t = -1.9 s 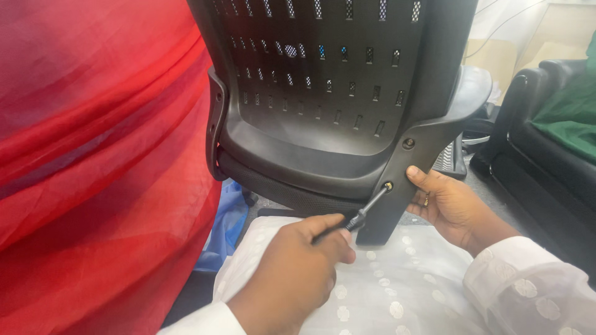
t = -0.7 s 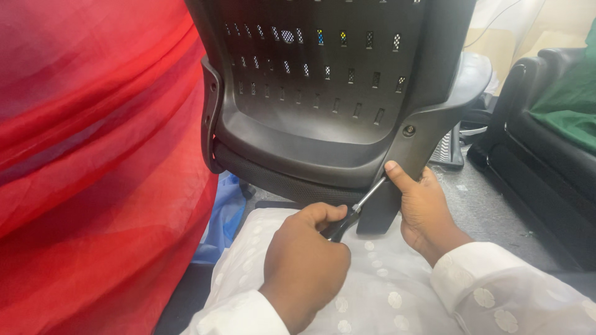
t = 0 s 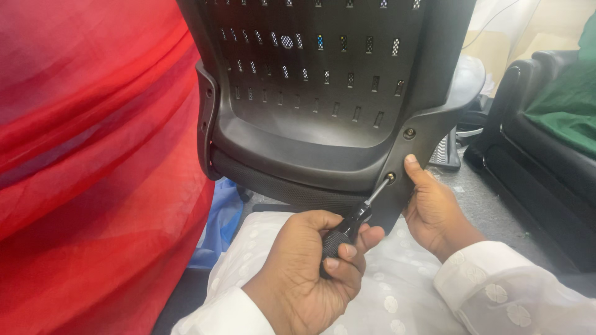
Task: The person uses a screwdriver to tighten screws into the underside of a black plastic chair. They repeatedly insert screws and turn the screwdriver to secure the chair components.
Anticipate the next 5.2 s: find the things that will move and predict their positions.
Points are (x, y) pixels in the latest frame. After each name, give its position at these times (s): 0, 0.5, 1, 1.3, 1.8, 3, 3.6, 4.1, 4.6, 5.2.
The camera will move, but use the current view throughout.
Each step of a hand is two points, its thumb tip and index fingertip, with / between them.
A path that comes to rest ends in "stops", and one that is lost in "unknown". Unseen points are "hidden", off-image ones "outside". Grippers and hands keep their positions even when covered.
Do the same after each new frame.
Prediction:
black-handled screwdriver: (354, 221) (363, 216) (362, 233) (348, 214) (359, 219) (361, 232) (347, 219) (359, 228) (349, 220) (367, 229)
left hand: (343, 220)/(360, 227) (360, 236)/(363, 221) (353, 225)/(372, 232) (347, 238)/(348, 210) (354, 254)/(357, 224) (355, 238)/(368, 238) (338, 242)/(336, 247) (351, 235)/(360, 242) (335, 248)/(328, 242) (361, 229)/(374, 238)
right hand: (412, 158)/(396, 163) (396, 167)/(394, 164) (414, 154)/(393, 161) (412, 153)/(392, 164) (410, 155)/(393, 164) (412, 152)/(393, 164) (414, 143)/(396, 154) (435, 140)/(397, 159) (405, 157)/(397, 152) (403, 158)/(396, 152)

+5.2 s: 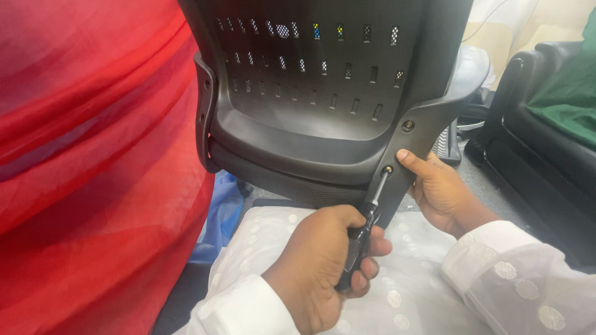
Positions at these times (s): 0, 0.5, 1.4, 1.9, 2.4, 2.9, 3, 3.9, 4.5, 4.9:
black-handled screwdriver: (366, 224) (356, 203) (344, 205) (347, 212) (355, 198) (360, 223) (359, 217) (346, 220) (339, 213) (342, 208)
left hand: (360, 224)/(373, 234) (349, 223)/(347, 211) (331, 231)/(326, 206) (331, 203)/(345, 203) (334, 237)/(353, 221) (351, 201)/(380, 237) (336, 199)/(377, 219) (336, 222)/(353, 241) (336, 231)/(343, 232) (327, 233)/(314, 218)
right hand: (403, 153)/(396, 146) (399, 156)/(395, 146) (391, 183)/(396, 153) (390, 165)/(393, 152) (407, 156)/(403, 159) (393, 162)/(393, 160) (394, 163)/(394, 159) (409, 156)/(390, 166) (403, 146)/(379, 165) (405, 147)/(381, 167)

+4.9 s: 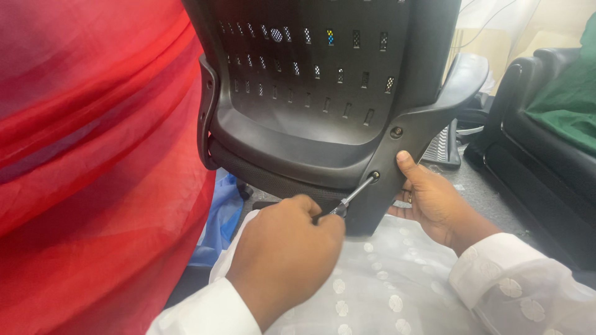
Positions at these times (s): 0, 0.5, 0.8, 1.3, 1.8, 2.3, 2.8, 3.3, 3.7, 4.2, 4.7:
black-handled screwdriver: (338, 211) (337, 216) (351, 204) (329, 207) (335, 218) (338, 220) (343, 225) (345, 210) (356, 220) (360, 217) (361, 219)
left hand: (324, 236)/(311, 220) (330, 221)/(339, 213) (330, 245)/(336, 204) (323, 219)/(312, 194) (328, 235)/(332, 216) (327, 252)/(326, 222) (333, 231)/(347, 237) (343, 237)/(336, 212) (352, 231)/(361, 229) (359, 240)/(361, 221) (350, 252)/(354, 219)
right hand: (401, 150)/(378, 170) (403, 149)/(381, 168) (404, 150)/(383, 170) (404, 150)/(381, 168) (405, 150)/(381, 170) (403, 151)/(381, 170) (405, 152)/(384, 167) (412, 146)/(391, 162) (411, 147)/(391, 161) (412, 148)/(392, 166) (409, 151)/(388, 167)

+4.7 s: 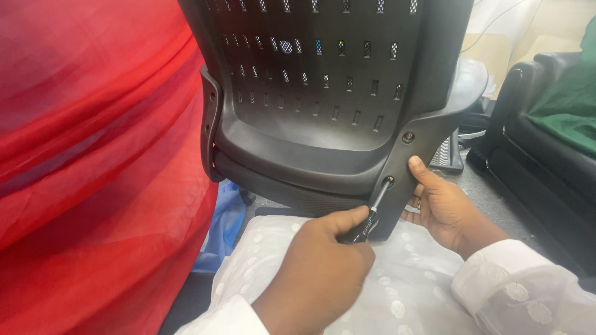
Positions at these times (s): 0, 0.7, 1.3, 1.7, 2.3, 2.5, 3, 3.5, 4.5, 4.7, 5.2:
black-handled screwdriver: (367, 224) (348, 221) (340, 226) (344, 227) (343, 230) (341, 231) (351, 214) (335, 227) (330, 217) (340, 228) (357, 213)
left hand: (356, 257)/(360, 224) (341, 245)/(331, 244) (321, 233)/(328, 228) (342, 250)/(343, 237) (327, 236)/(340, 239) (326, 233)/(342, 238) (334, 251)/(334, 215) (320, 228)/(325, 227) (324, 225)/(318, 211) (318, 215)/(346, 240) (344, 244)/(340, 212)
right hand: (413, 156)/(393, 172) (405, 157)/(386, 172) (405, 157)/(383, 173) (404, 158)/(383, 173) (400, 159)/(380, 173) (400, 158)/(379, 172) (398, 157)/(382, 170) (400, 158)/(381, 172) (403, 159)/(383, 171) (404, 159)/(385, 170) (405, 157)/(389, 169)

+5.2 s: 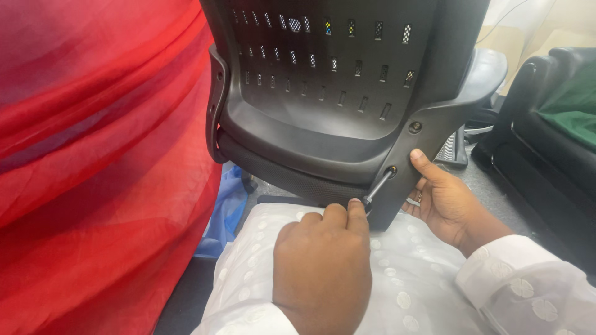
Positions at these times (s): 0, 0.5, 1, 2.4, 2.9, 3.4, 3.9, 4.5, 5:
black-handled screwdriver: (366, 205) (351, 215) (365, 222) (365, 211) (368, 212) (360, 212) (368, 220) (367, 211) (372, 219)
left hand: (351, 236)/(348, 203) (339, 203)/(343, 201) (356, 227)/(369, 240) (360, 226)/(359, 237) (376, 241)/(376, 213) (361, 232)/(365, 235) (369, 227)/(374, 229) (362, 235)/(362, 226) (369, 243)/(362, 208)

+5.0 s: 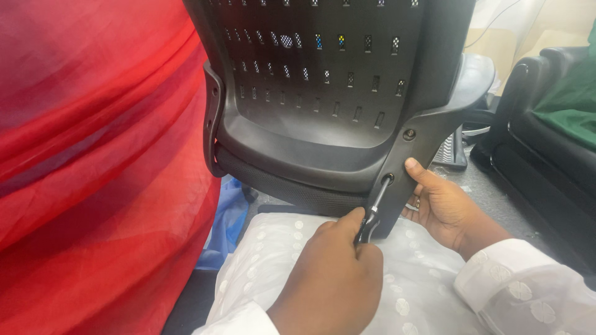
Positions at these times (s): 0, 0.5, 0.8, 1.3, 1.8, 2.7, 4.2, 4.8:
black-handled screwdriver: (368, 226) (364, 221) (373, 208) (357, 221) (365, 207) (362, 211) (355, 224) (363, 205)
left hand: (366, 251)/(358, 215) (355, 226)/(365, 242) (360, 232)/(355, 224) (344, 232)/(353, 224) (355, 241)/(352, 202) (358, 237)/(349, 226) (355, 250)/(349, 211) (351, 228)/(342, 223)

